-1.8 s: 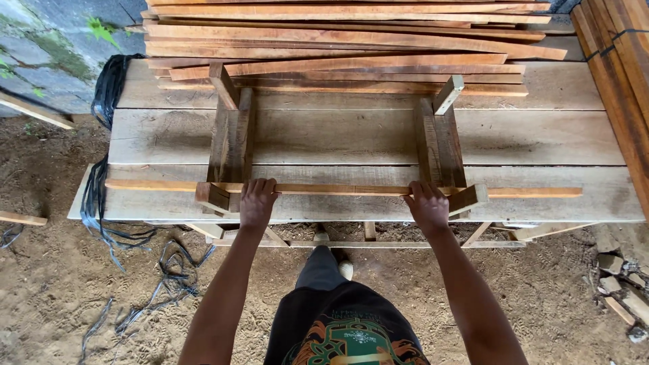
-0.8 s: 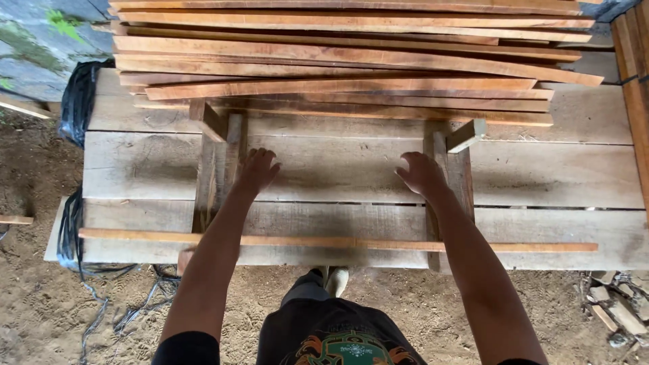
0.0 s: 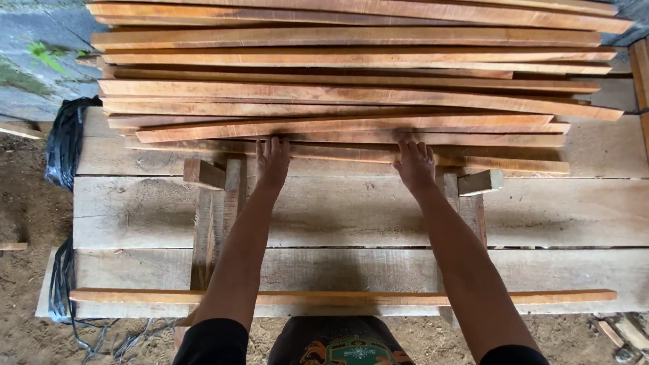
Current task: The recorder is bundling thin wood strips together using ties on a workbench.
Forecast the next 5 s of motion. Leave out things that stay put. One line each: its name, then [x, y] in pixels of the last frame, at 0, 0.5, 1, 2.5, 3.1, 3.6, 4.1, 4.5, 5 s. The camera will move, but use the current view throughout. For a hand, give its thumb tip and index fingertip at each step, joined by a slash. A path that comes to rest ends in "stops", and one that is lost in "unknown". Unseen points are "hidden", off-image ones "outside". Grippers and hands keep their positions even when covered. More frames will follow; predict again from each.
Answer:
thin wood strip: [347, 154] [371, 146] [356, 142] [343, 204] [340, 210] [339, 218] [338, 230] [342, 229] [342, 250]
left hand: [286, 159]/[285, 143] [284, 153]/[286, 142] [284, 160]/[262, 133] [293, 214]/[276, 186] [282, 216]/[277, 198] [276, 222]/[275, 209] [272, 234]/[271, 223] [271, 227]/[271, 212] [264, 267]/[266, 254]
right hand: [397, 167]/[400, 145] [419, 155]/[422, 138] [440, 161]/[453, 135] [393, 208]/[397, 192] [394, 218]/[399, 200] [400, 224]/[403, 214] [395, 236]/[402, 232] [392, 237]/[397, 221] [391, 249]/[397, 245]

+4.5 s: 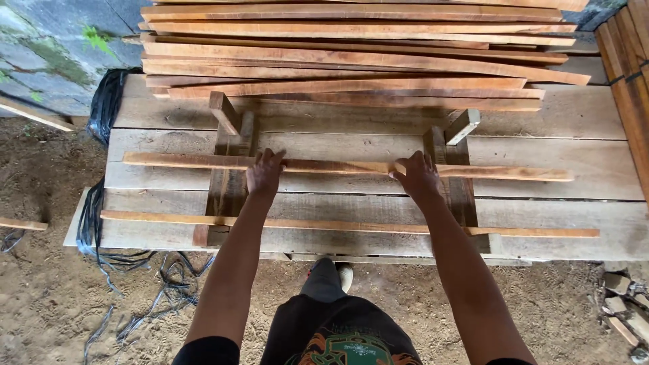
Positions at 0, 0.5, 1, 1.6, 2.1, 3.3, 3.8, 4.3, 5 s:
thin wood strip: [347, 167] [347, 177] [346, 177] [343, 182] [342, 188] [342, 213] stops
left hand: [283, 168]/[283, 153] [276, 190]/[279, 178] [276, 192]/[279, 176] [277, 192]/[280, 181] [279, 189]/[279, 182] [279, 198]/[275, 205] [283, 195]/[274, 207] [283, 134]/[277, 139] [293, 40]/[288, 35]
right hand: [392, 174]/[397, 160] [391, 181]/[396, 176] [393, 181]/[397, 175] [394, 193]/[399, 181] [387, 195]/[396, 185] [388, 204]/[399, 215] [383, 192]/[394, 205] [393, 127]/[397, 130] [417, 52]/[418, 45]

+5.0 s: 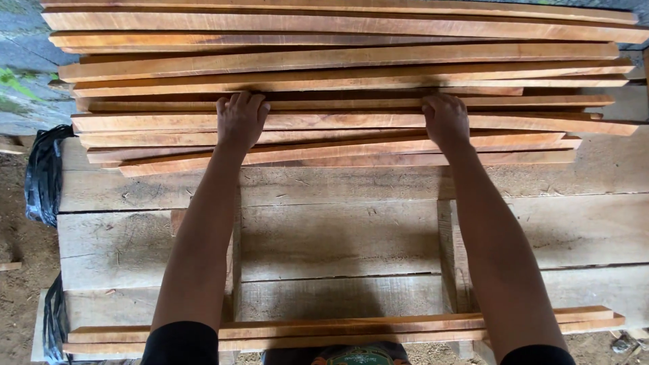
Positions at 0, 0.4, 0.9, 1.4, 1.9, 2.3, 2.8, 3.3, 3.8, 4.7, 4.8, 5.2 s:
thin wood strip: [347, 103] [347, 99] [344, 127] [335, 228] [332, 234] [331, 234] [329, 245] [329, 254] [335, 260] [331, 279] [332, 280] [332, 291]
left hand: [268, 105]/[262, 97] [266, 101]/[257, 92] [268, 135]/[232, 111] [245, 228]/[229, 209] [286, 238]/[277, 225] [287, 235]/[280, 222] [280, 243]/[278, 224] [279, 256]/[275, 243] [271, 267]/[276, 255] [268, 291]/[265, 278] [268, 288]/[268, 280] [267, 294]/[264, 290]
right hand: [425, 108]/[426, 98] [426, 104]/[430, 91] [456, 124]/[464, 109] [408, 225]/[437, 212] [376, 238]/[394, 223] [381, 230]/[386, 218] [384, 243]/[388, 226] [383, 250]/[390, 243] [384, 258]/[389, 248] [382, 276]/[394, 271] [382, 280]/[394, 276] [384, 290]/[394, 282]

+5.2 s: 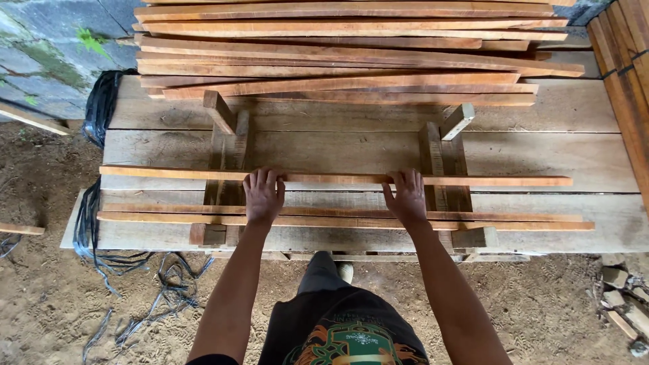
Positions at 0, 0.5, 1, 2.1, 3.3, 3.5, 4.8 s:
thin wood strip: [336, 177] [335, 184] [335, 194] stops
thin wood strip: [353, 25] [353, 25] [353, 25] [353, 25] [353, 24] [350, 30] [340, 118]
left hand: [281, 179]/[279, 176] [285, 184]/[284, 179] [287, 183]/[283, 185] [288, 182]/[280, 193] [286, 36]/[285, 23] [293, 37]/[285, 28] [284, 122]/[264, 109]
right hand: [381, 184]/[389, 175] [382, 193]/[389, 178] [380, 186]/[390, 188] [387, 177]/[393, 193] [407, 35]/[412, 15] [403, 40]/[411, 21] [387, 126]/[409, 111]

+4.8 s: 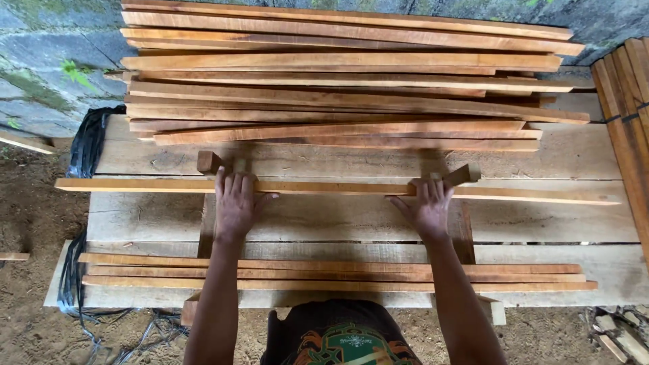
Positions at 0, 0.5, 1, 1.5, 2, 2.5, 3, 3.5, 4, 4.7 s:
thin wood strip: [337, 189] [340, 194] [338, 195] [338, 204] [334, 213] [336, 222] [334, 227] [338, 233] [335, 240] [335, 255]
left hand: [275, 195]/[254, 180] [282, 199]/[268, 184] [277, 190]/[269, 180] [268, 203]/[267, 188] [267, 213]/[263, 208] [267, 219]/[260, 218] [263, 236]/[257, 226] [265, 234]/[258, 230] [269, 240]/[262, 238] [267, 240]/[263, 243]
right hand: [387, 197]/[411, 184] [379, 202]/[396, 190] [383, 193]/[387, 188] [388, 208]/[390, 192] [381, 214]/[387, 211] [383, 227]/[387, 220] [382, 227]/[388, 220] [376, 236]/[392, 234] [375, 247]/[385, 239] [374, 248]/[382, 248]

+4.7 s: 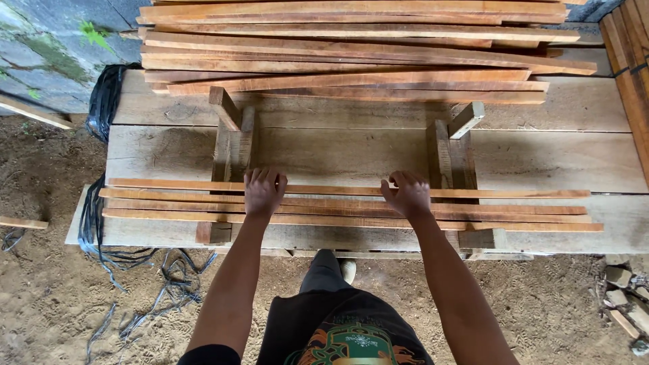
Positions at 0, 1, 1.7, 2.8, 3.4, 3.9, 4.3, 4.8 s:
thin wood strip: [353, 8] [353, 8] outside [347, 33] [349, 124] [356, 126] [352, 131] [352, 133]
left hand: [281, 176]/[277, 179] [287, 138]/[280, 152] [292, 28]/[286, 10] [283, 49]/[272, 28] [294, 135]/[277, 125] [300, 132]/[289, 120] [296, 133]/[286, 123] [287, 127]/[286, 125]
right hand: [384, 183]/[392, 182] [398, 135]/[406, 148] [419, 32]/[421, 14] [423, 59]/[431, 39] [399, 137]/[411, 124] [398, 135]/[405, 132] stops

